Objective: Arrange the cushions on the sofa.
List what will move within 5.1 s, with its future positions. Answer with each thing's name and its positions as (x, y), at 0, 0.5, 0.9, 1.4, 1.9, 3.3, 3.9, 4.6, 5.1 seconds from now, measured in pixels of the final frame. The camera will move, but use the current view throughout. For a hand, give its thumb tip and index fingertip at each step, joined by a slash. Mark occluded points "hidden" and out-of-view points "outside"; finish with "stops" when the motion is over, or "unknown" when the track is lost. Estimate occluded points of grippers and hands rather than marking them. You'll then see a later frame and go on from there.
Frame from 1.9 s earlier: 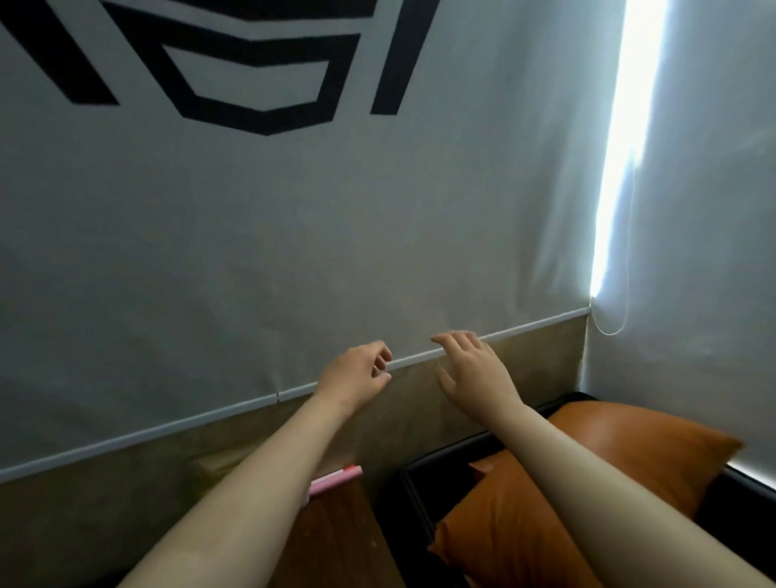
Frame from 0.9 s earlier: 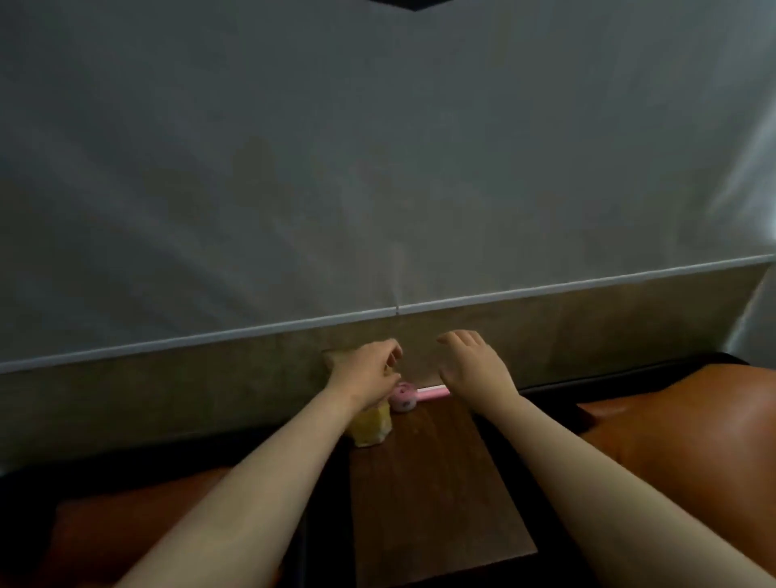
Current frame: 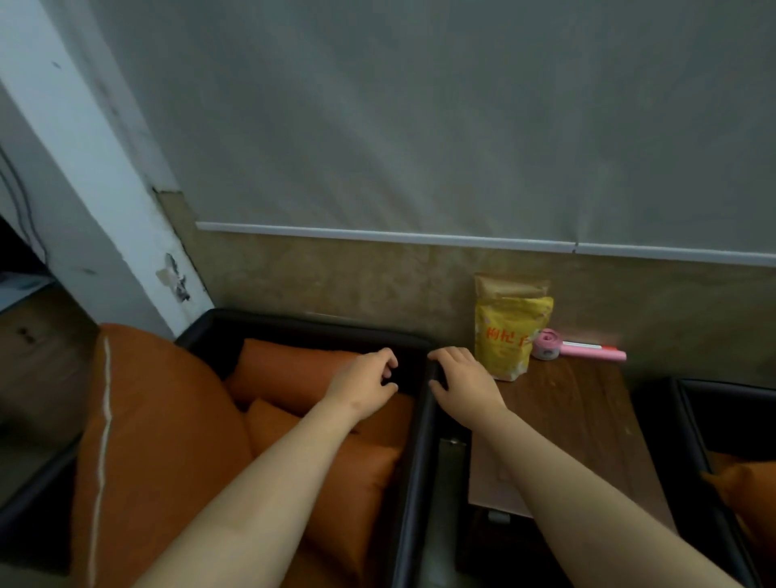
left hand: (396, 382)/(394, 366) (266, 398)/(268, 382) (259, 420)/(262, 402) (249, 403)/(253, 388) (225, 394)/(231, 382) (307, 386)/(303, 373) (290, 365)/(292, 339) (292, 365)/(296, 345) (293, 365)/(295, 352)
right hand: (430, 377)/(428, 349) (298, 402)/(303, 377) (288, 399)/(299, 371) (252, 387)/(267, 359) (225, 401)/(250, 377) (308, 391)/(329, 384) (287, 361)/(311, 346) stops

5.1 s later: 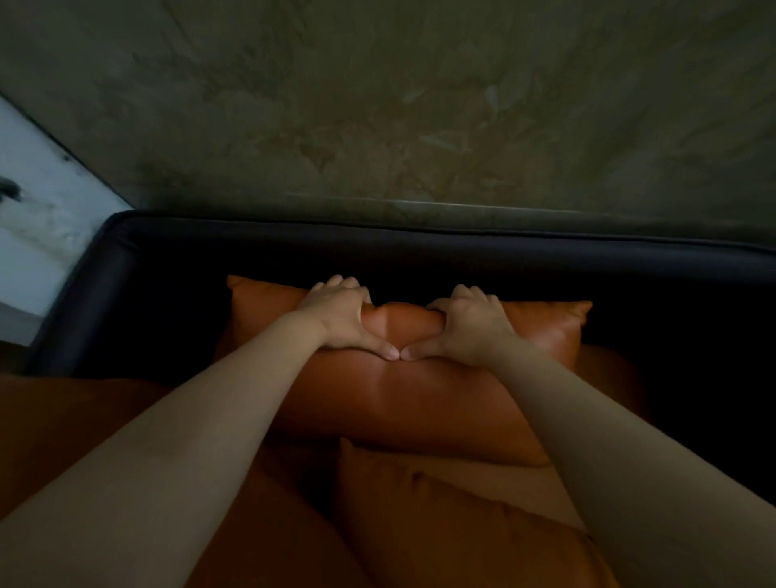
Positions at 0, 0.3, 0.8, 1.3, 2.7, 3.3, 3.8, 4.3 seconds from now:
small orange leather cushion: (404, 376) (406, 380) (398, 386) (396, 393) (404, 398) (413, 402) (446, 413) hidden
left hand: (400, 352)/(374, 303) (399, 367)/(373, 310) (340, 308)/(331, 314) (263, 308)/(231, 301) (207, 318)/(204, 325) (183, 333)/(191, 326) outside unknown
right hand: (400, 350)/(423, 301) (402, 364)/(425, 308) (407, 375)/(435, 328) (431, 361)/(444, 347) (628, 387)/(636, 387) (766, 451)/(722, 439) unknown

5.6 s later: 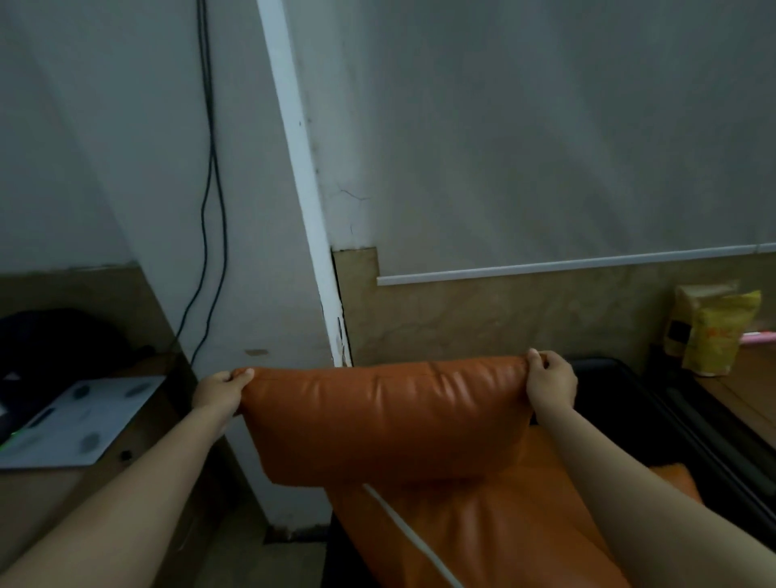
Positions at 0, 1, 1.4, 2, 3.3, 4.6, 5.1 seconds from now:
small orange leather cushion: (388, 422) (386, 424) (389, 432) (367, 480) (313, 517) (310, 507) (357, 461)
large orange cushion with white zipper: (485, 539) (485, 539) (485, 539) (485, 539) (494, 586) (506, 561) (508, 501)
left hand: (251, 370)/(244, 378) (378, 376)/(364, 377) (400, 424)/(396, 382) (390, 428)/(358, 423) (322, 479)/(276, 458) (317, 472)/(266, 451) (363, 427)/(310, 417)
right hand: (535, 349)/(529, 358) (500, 353)/(514, 350) (433, 385)/(442, 380) (398, 450)/(429, 411) (404, 563)/(443, 508) (456, 511)/(455, 494) (491, 438)/(492, 442)

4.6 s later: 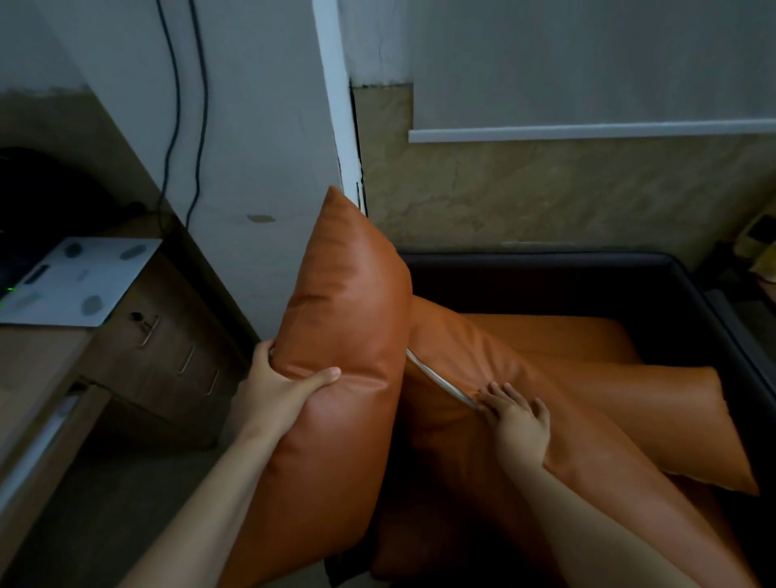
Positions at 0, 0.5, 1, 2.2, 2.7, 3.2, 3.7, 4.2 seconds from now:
small orange leather cushion: (333, 398) (386, 354) (447, 305) (424, 342) (407, 368) (394, 402) (408, 395) (421, 386)
large orange cushion with white zipper: (533, 455) (542, 396) (573, 354) (568, 346) (568, 382) (565, 414) (580, 403) (596, 378)
left hand: (341, 366)/(280, 335) (394, 319)/(330, 302) (469, 268)/(404, 261) (430, 306)/(374, 312) (417, 340)/(356, 338) (399, 374)/(344, 365) (417, 375)/(361, 360) (431, 372)/(376, 362)
right hand: (483, 402)/(482, 386) (529, 335)/(528, 337) (526, 290)/(531, 285) (486, 298)/(495, 277) (428, 352)/(441, 344) (432, 385)/(458, 369) (452, 382)/(475, 343) (481, 372)/(494, 318)

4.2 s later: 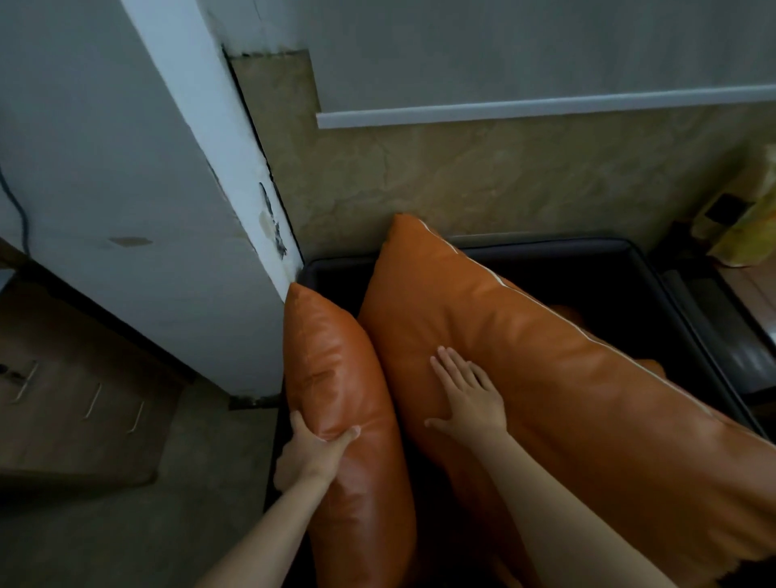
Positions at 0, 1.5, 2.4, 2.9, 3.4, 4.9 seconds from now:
small orange leather cushion: (352, 439) (347, 477) (308, 499) (309, 494) (310, 494) (324, 572)
large orange cushion with white zipper: (552, 412) (554, 410) (518, 443) stops
left hand: (361, 425)/(298, 412) (367, 457)/(322, 444) (368, 463)/(309, 440) (355, 466)/(314, 458) (355, 465)/(320, 456) (360, 526)/(330, 526)
right hand: (423, 413)/(435, 347) (441, 403)/(452, 343) (366, 490)/(398, 441) (355, 489)/(407, 456) (356, 475)/(403, 451) (359, 531)/(403, 517)

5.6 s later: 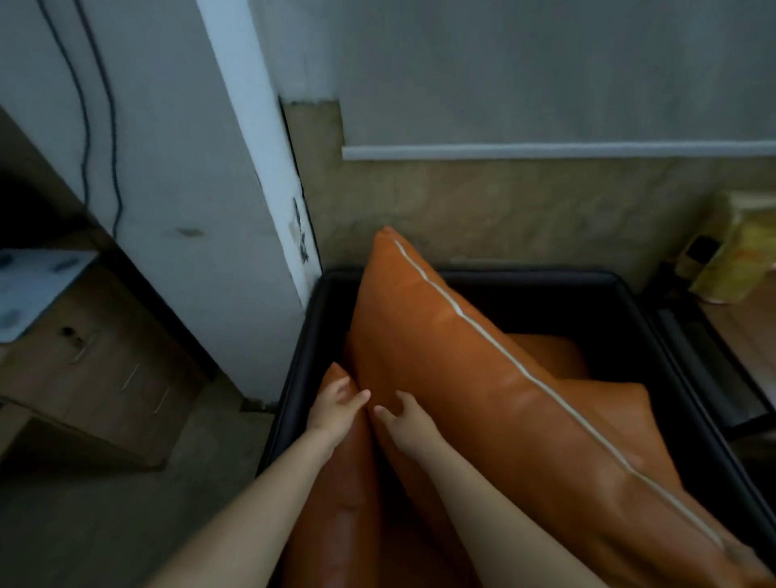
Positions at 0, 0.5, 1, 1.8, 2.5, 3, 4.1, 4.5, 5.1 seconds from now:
small orange leather cushion: (618, 418) (618, 418) (618, 418) (618, 418) (576, 420) (575, 419) (592, 483) (593, 479) (576, 469)
left hand: (368, 393)/(350, 379) (443, 316)/(434, 304) (536, 309)/(528, 304) (610, 371)/(586, 366) (574, 376)/(548, 375) (571, 375)/(548, 378) (621, 458)/(591, 438) (615, 439)/(593, 423) (524, 368)/(493, 350)
right hand: (376, 403)/(400, 387) (460, 318)/(470, 308) (610, 343)/(616, 338) (645, 397)/(653, 394) (612, 382)/(648, 398) (615, 382)/(646, 402) (661, 501)/(702, 537) (663, 497)/(718, 533) (664, 476)/(723, 529)

